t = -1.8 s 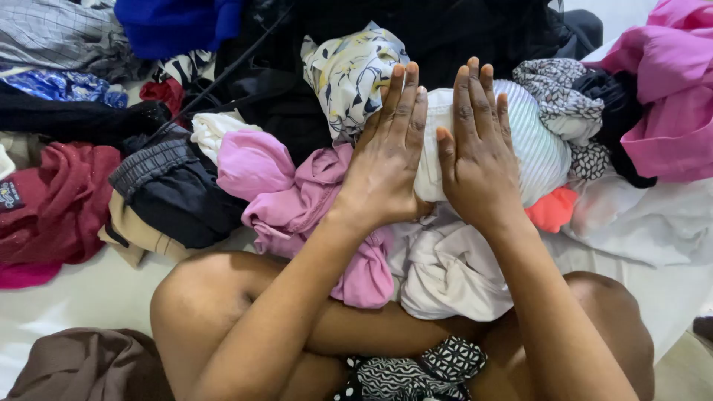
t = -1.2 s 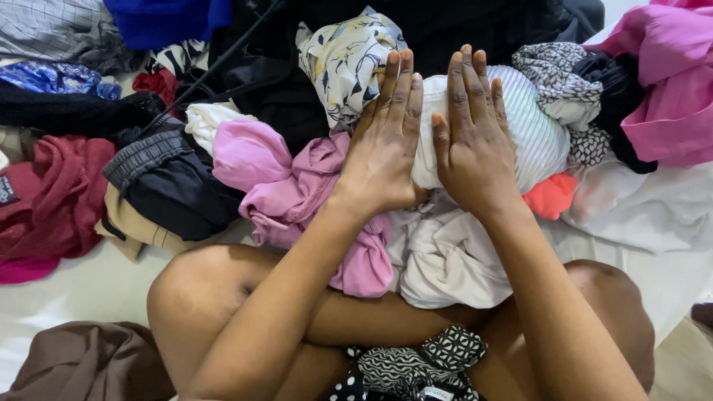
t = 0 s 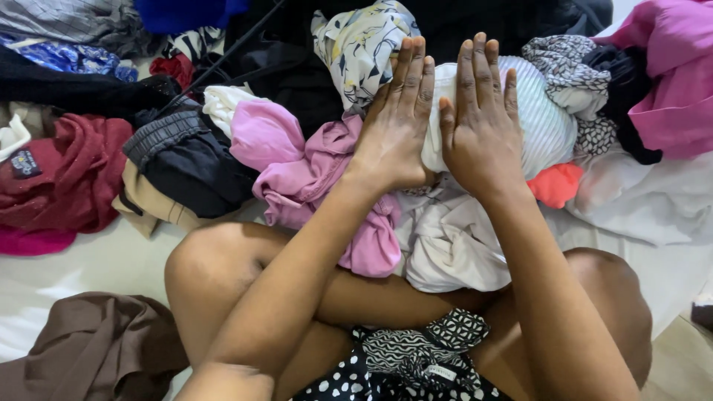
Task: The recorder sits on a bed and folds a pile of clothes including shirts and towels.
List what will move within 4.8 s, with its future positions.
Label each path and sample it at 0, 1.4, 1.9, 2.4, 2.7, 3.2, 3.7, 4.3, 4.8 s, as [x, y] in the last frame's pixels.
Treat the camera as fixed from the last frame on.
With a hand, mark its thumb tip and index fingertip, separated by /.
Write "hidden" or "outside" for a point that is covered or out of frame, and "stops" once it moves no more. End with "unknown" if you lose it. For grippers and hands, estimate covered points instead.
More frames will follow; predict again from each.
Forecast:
silky white top: [453, 245] [453, 245] [453, 245] [490, 235] [486, 219] [452, 167] [388, 145] [318, 108] [298, 92]
left hand: [441, 153]/[424, 53] [460, 186]/[452, 61] [500, 221]/[459, 201] [476, 251]/[461, 208] [476, 212]/[474, 175] [439, 145]/[450, 120] [351, 104]/[360, 96] [302, 80]/[313, 67] [276, 153]/[288, 140]
right hand: [445, 101]/[469, 45] [465, 95]/[471, 43] [552, 108]/[540, 73] [537, 163]/[531, 129] [557, 156]/[536, 125] [571, 158]/[526, 118] [416, 226]/[470, 133] [342, 149]/[370, 67] [364, 149]/[380, 96]

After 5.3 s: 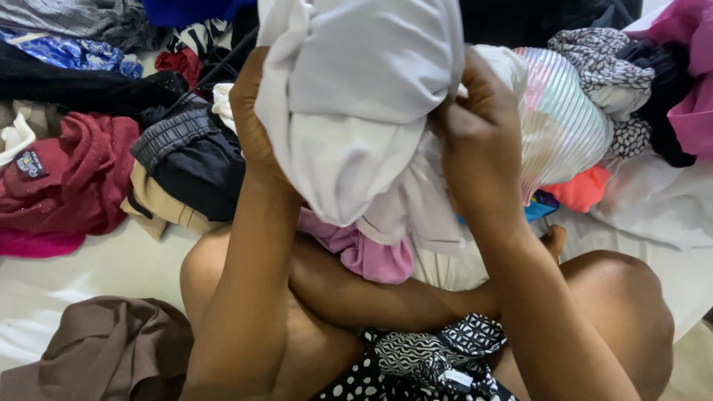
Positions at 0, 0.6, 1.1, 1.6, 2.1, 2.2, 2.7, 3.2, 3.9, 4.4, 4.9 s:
silky white top: [359, 102] [331, 97] [353, 95] [370, 96] [375, 107] [377, 106] [377, 110] [358, 111] [338, 125] [331, 163] [353, 139]
left hand: [243, 111]/[268, 87] [198, 70]/[239, 38] [275, 84]/[299, 58] [324, 88]/[334, 64] [341, 94]/[347, 62] [306, 53]/[328, 45] [302, 31]/[351, 45] [290, 60]/[325, 43] [313, 79]/[327, 62] [354, 145]/[334, 29] [364, 205]/[337, 57]
right hand: [434, 102]/[419, 53] [420, 17]/[408, 2] [419, 35]/[404, 14] [484, 1]/[391, 21] [413, 69]/[407, 49] [420, 64]/[413, 48] [428, 59]/[412, 43] [420, 65]/[395, 43] [372, 91]/[413, 45] [333, 128]/[349, 42] [324, 145]/[351, 54]

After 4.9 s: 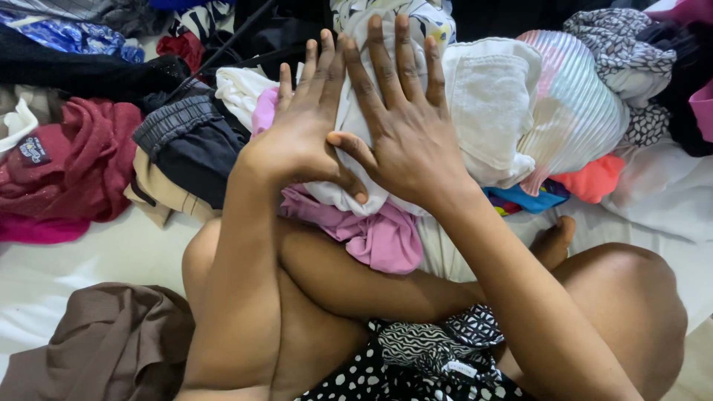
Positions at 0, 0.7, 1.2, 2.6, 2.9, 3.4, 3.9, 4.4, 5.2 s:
silky white top: [356, 128] [361, 132] [364, 129] [390, 123] stops
dark red garment with black label: [71, 162] [71, 162] [71, 162] [71, 162] [71, 162] [71, 162] [101, 169] [100, 169] [68, 175]
left hand: [366, 196]/[338, 41] [364, 201]/[335, 55] [366, 199]/[332, 42] [201, 206]/[59, 65] [121, 213]/[9, 101] [70, 221]/outside [69, 216]/[1, 174] [69, 206]/[17, 188] [50, 210]/outside
right hand: [324, 134]/[352, 37] [326, 137]/[348, 50] [322, 139]/[350, 44] [134, 165]/[117, 70] [71, 186]/[36, 95] [32, 213]/outside [58, 213]/[12, 161] [61, 200]/[6, 174] [21, 198]/outside

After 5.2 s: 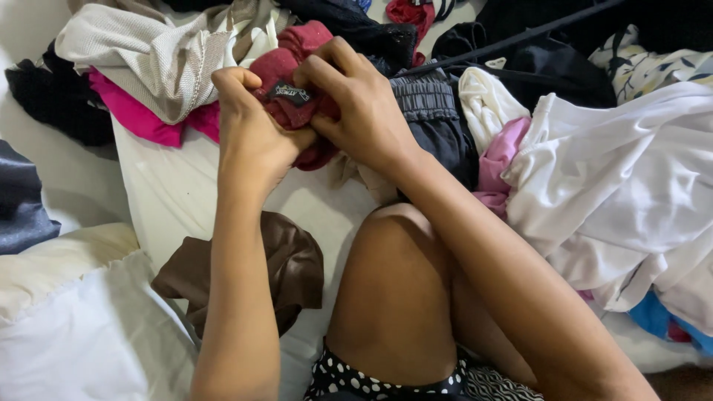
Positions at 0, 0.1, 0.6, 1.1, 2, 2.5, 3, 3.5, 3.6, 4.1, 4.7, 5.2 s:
dark red garment with black label: [296, 89] [298, 85] [363, 63] [475, 84] [488, 104] [457, 79] [445, 78] [491, 94] [489, 97] [496, 119] [476, 136] [473, 146]
left hand: [312, 129]/[252, 81] [316, 128]/[252, 77] [384, 104]/[298, 30] [490, 136]/[429, 26] [489, 74]/[467, 59] [372, 38]/[365, 14] [383, 60]/[372, 25] [428, 131]/[424, 57] [409, 104]/[398, 42] [499, 65]/[457, 47] [474, 99]/[477, 93] [470, 88]/[428, 59]
right hand: [318, 114]/[301, 77] [324, 112]/[307, 73] [408, 88]/[411, 45] [524, 117]/[543, 73] [564, 73]/[602, 15] outside/[699, 17] [585, 11]/[569, 29] [586, 21]/outside [588, 18]/outside [587, 24]/outside [509, 65]/[519, 47] [455, 213]/[523, 61]

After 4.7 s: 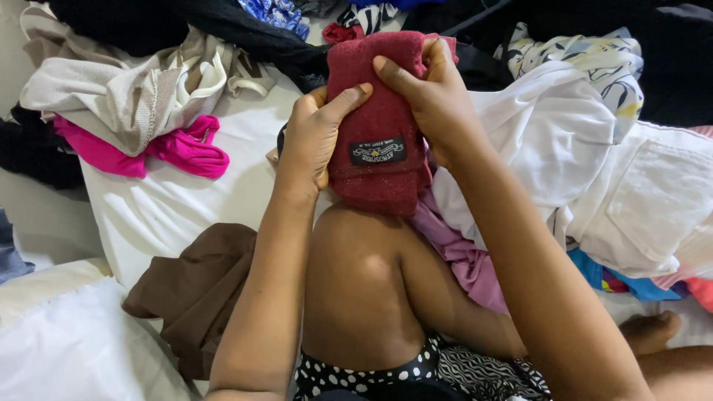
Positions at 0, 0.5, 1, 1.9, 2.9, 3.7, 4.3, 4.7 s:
dark red garment with black label: [379, 123] [367, 127] [362, 122] [362, 119] [400, 92] [376, 89] [357, 102] [350, 107]
left hand: [360, 89]/[369, 87] [353, 81]/[326, 65] [354, 90]/[338, 56] [360, 116]/[341, 52] [400, 153]/[326, 47] [313, 77]/[346, 62] [330, 106]/[334, 88] [325, 114]/[326, 96]
right hand: [382, 59]/[395, 46] [350, 180]/[364, 49] [373, 165]/[372, 62] [360, 157]/[378, 43] [415, 73]/[407, 60] [422, 70]/[399, 59] [379, 79]/[365, 77] [461, 25]/[413, 58]

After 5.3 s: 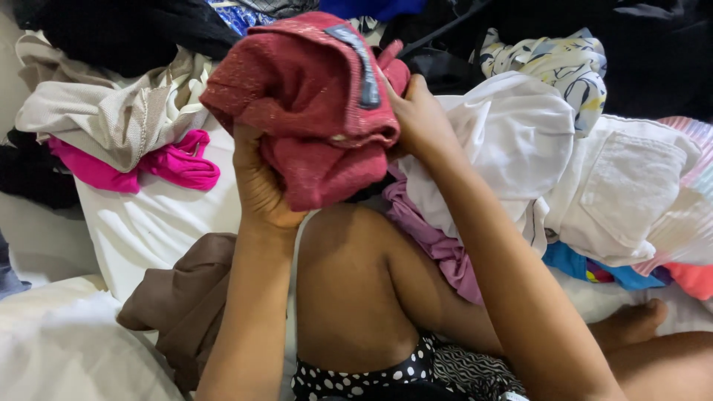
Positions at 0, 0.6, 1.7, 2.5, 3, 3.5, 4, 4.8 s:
dark red garment with black label: [312, 109] [344, 102] [398, 97] [387, 114] [383, 116] [381, 99] stops
left hand: [254, 118]/[281, 81] [304, 116]/[307, 92] [377, 87]/[402, 86] [382, 97]/[378, 52] [380, 101]/[370, 59] [365, 108]/[330, 44] [242, 117]/[233, 77] [128, 126]/[97, 92]
right hand: [377, 80]/[405, 95] [436, 40]/outside [434, 93]/[429, 48] [394, 110]/[398, 54] [390, 112]/[394, 53] [368, 97]/[382, 38] [236, 102]/[227, 44] [133, 122]/[117, 83]

